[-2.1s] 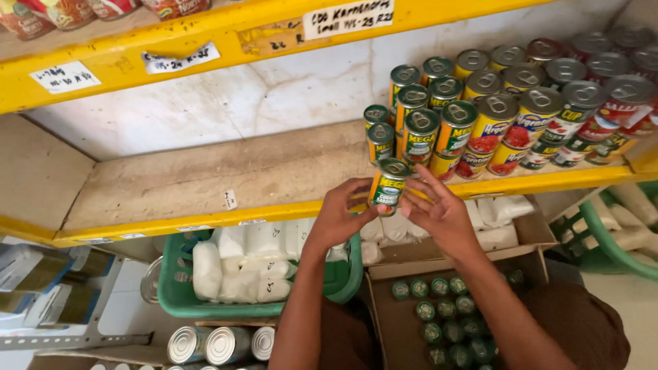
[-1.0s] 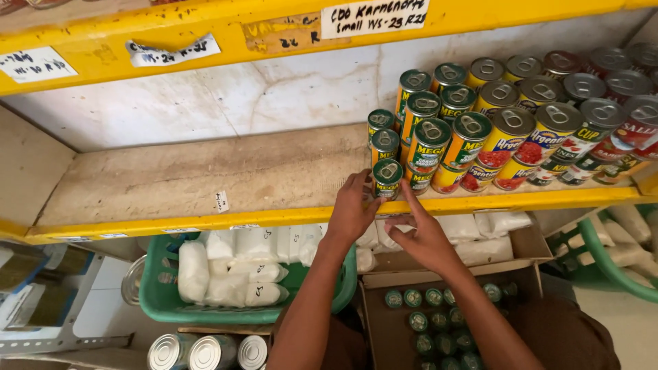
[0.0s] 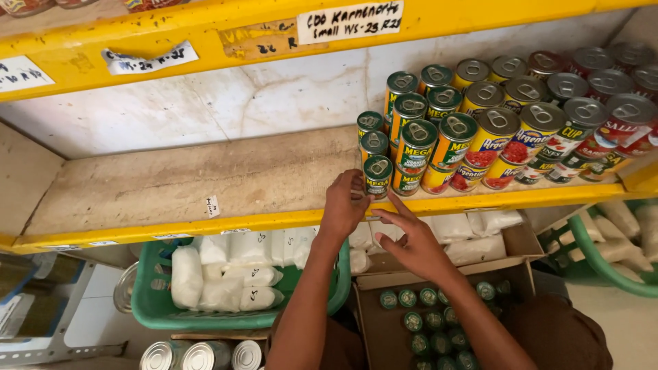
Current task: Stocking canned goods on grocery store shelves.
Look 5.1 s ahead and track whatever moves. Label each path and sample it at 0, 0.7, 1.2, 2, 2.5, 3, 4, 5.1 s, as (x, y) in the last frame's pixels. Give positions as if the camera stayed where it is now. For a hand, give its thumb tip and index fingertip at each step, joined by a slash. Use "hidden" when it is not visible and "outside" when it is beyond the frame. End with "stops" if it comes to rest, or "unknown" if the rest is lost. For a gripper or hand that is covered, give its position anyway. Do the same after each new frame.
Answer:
green and orange Mega sardine can: (377, 176) (378, 178) (378, 178) (377, 177) (379, 178) (385, 201) stops
left hand: (372, 198)/(362, 174) (366, 198)/(362, 173) (372, 198)/(362, 175) (371, 196)/(362, 173) (372, 194)/(364, 171) (363, 192)/(355, 174) (382, 219)/(374, 217) (386, 266)/(374, 247)
right hand: (379, 239)/(374, 209) (378, 241)/(376, 208) (378, 244)/(372, 215) (373, 242)/(369, 212) (376, 245)/(371, 209) (391, 248)/(387, 214) (438, 341)/(443, 328) outside/(421, 348)

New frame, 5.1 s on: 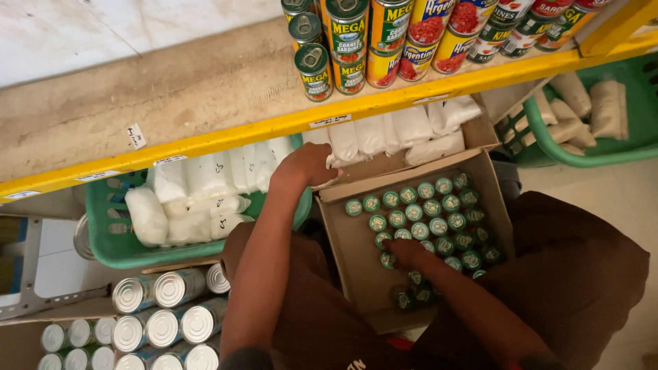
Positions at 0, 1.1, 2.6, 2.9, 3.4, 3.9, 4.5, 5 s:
green and orange Mega sardine can: (382, 241) (382, 241) hidden hidden hidden (366, 244) (356, 225) (356, 165)
left hand: (341, 174)/(328, 158) (333, 183)/(326, 167) (346, 187)/(334, 171) (345, 184)/(334, 171) (346, 184)/(335, 171) (350, 175)/(341, 162) (372, 157)/(374, 152) (339, 148)/(354, 110)
right hand: (396, 264)/(388, 247) (389, 261)/(380, 247) (366, 234)/(365, 207) (367, 236)/(367, 212) (369, 240)/(377, 231) (367, 257)/(364, 234) (369, 231)/(354, 194) (377, 165)/(367, 101)

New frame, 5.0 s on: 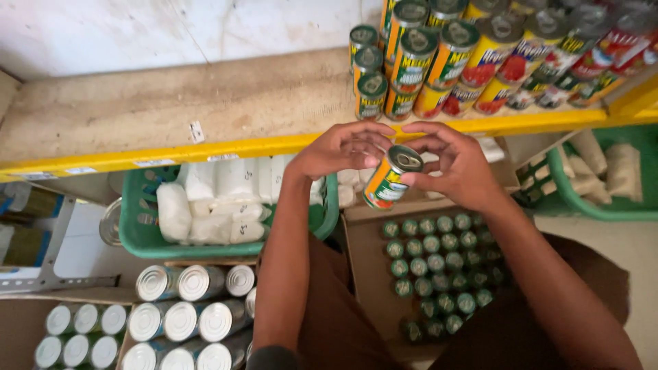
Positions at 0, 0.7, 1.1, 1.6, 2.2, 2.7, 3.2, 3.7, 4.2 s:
green and orange Mega sardine can: (392, 177) (339, 77) (329, 39) (342, 36) (353, 45) (352, 39) stops
left hand: (375, 164)/(390, 135) (336, 106)/(310, 70) (336, 60)/(311, 31) (349, 51)/(332, 20) (358, 65)/(346, 36) (356, 72)/(327, 32) (341, 73)/(309, 59) (353, 109)/(314, 92) (367, 216)/(346, 207)
right hand: (406, 181)/(405, 129) (366, 126)/(372, 90) (358, 136)/(355, 114) (329, 146)/(324, 117) (325, 154)/(315, 137) (320, 167)/(310, 149) (327, 215)/(315, 197) (397, 257)/(388, 242) (442, 289)/(440, 269)

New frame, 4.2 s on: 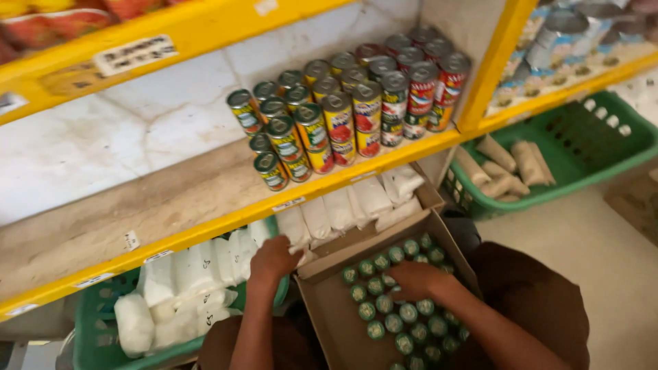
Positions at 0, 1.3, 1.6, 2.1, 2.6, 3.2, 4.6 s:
green and orange Mega sardine can: hidden (392, 361) (392, 361) (392, 361) (381, 351) (389, 352) (333, 257)
left hand: (306, 251)/(289, 248) (330, 292)/(325, 266) (334, 293)/(327, 266) (341, 286)/(329, 268) (337, 283)/(327, 269) (334, 283)/(330, 269) (339, 286)/(329, 248)
right hand: (393, 299)/(389, 282) (401, 323)/(397, 307) (407, 326)/(403, 312) (403, 324)/(393, 309) (391, 359)/(376, 350) (394, 348)/(391, 335) (359, 259)/(352, 249)

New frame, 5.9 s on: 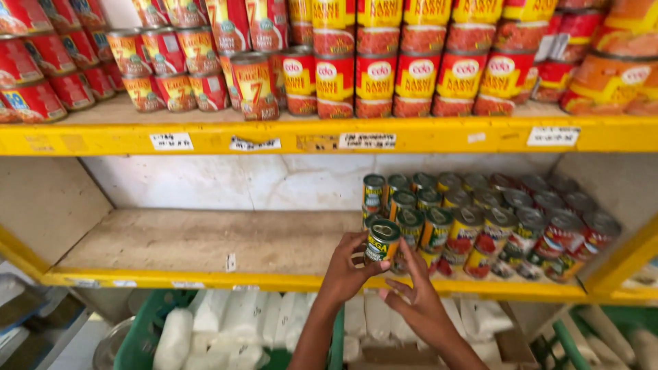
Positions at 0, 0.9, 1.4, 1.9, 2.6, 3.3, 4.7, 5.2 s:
green and orange Mega sardine can: (381, 242) (366, 206) (377, 205) (378, 206) (383, 201) stops
left hand: (387, 263)/(377, 232) (378, 222)/(364, 207) (382, 224)/(366, 204) (381, 229)/(367, 208) (365, 230)/(357, 213) (404, 305)/(387, 281) outside/(414, 368) outside/(416, 363)
right hand: (383, 292)/(404, 237) (360, 258)/(383, 217) (362, 257)/(387, 222) (362, 258)/(386, 220) (370, 274)/(382, 231) outside/(463, 364) outside outside

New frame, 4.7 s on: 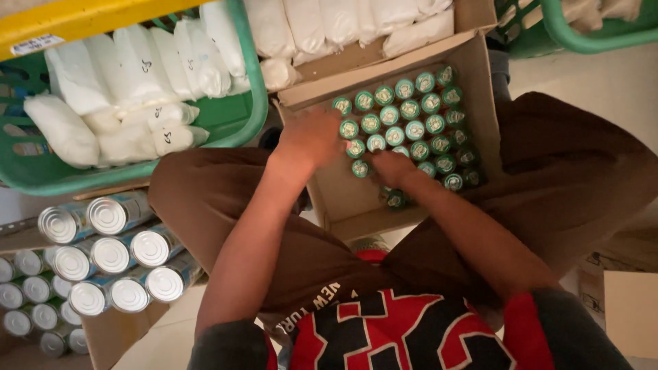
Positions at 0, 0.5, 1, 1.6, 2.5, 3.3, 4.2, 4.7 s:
green and orange Mega sardine can: (360, 168) (354, 164) (355, 169) (356, 143) (380, 127) (374, 91) outside outside
left hand: (344, 146)/(333, 121) (344, 143)/(334, 117) (346, 142)/(333, 116) (348, 182)/(346, 140) (353, 146)/(386, 89) (373, 130)/(362, 64) outside outside
right hand: (376, 184)/(365, 163) (371, 172)/(344, 158) (353, 177)/(355, 160) (364, 130)/(350, 137) (401, 125)/(377, 67) (371, 98)/(374, 54) (207, 75)/outside (206, 31)/outside

